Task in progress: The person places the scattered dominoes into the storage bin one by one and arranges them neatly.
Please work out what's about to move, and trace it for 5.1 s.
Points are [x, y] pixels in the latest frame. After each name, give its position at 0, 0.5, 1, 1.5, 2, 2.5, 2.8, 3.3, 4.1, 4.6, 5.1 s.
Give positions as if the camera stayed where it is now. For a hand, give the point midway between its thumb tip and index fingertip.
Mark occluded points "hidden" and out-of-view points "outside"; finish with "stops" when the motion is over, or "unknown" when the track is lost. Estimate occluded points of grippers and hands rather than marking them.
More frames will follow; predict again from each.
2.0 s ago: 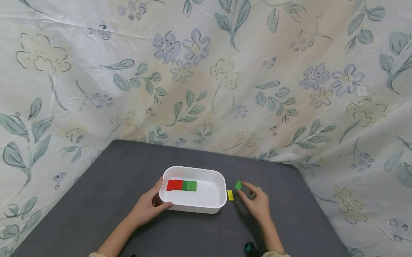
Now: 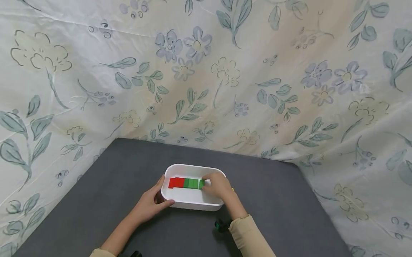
yellow domino: [232, 192] [232, 192] [232, 192] [232, 192] [232, 192] [232, 192] [232, 192] [231, 194] [237, 186] [227, 183] [211, 175]
right hand: [204, 184] [203, 185] [203, 184] [206, 181] [225, 182] [238, 190] [236, 195] [233, 195] [240, 190] [230, 186] [214, 178]

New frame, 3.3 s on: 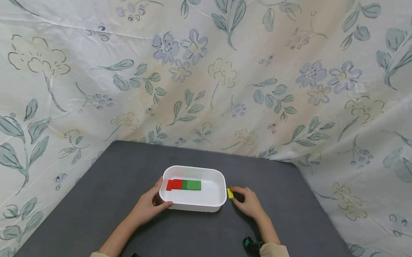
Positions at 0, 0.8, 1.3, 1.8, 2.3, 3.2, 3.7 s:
yellow domino: [230, 193] [236, 185] [226, 182] [210, 175] [201, 178] [203, 183] [202, 183]
right hand: [232, 194] [239, 189] [229, 185] [213, 178] [203, 181] [206, 184] [205, 184]

